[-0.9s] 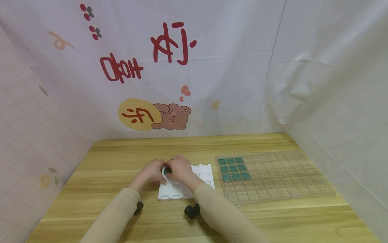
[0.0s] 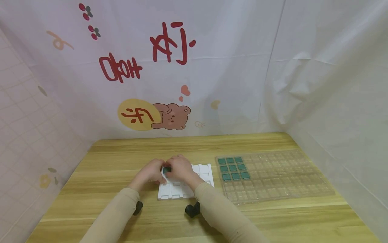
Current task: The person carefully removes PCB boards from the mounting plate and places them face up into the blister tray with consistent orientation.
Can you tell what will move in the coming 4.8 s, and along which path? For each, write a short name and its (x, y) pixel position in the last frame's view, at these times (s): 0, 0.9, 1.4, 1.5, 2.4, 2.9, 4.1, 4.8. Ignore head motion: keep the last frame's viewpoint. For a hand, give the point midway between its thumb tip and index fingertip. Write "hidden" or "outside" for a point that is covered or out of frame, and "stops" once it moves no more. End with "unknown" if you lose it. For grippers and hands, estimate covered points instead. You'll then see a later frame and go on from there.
small green PCB board: (167, 170) (173, 169) (177, 168) (178, 168) (192, 167) (206, 168) (223, 179) (228, 184)
right hand: (166, 171) (171, 171) (175, 170) (177, 169) (191, 168) (205, 170) (222, 182) (229, 186)

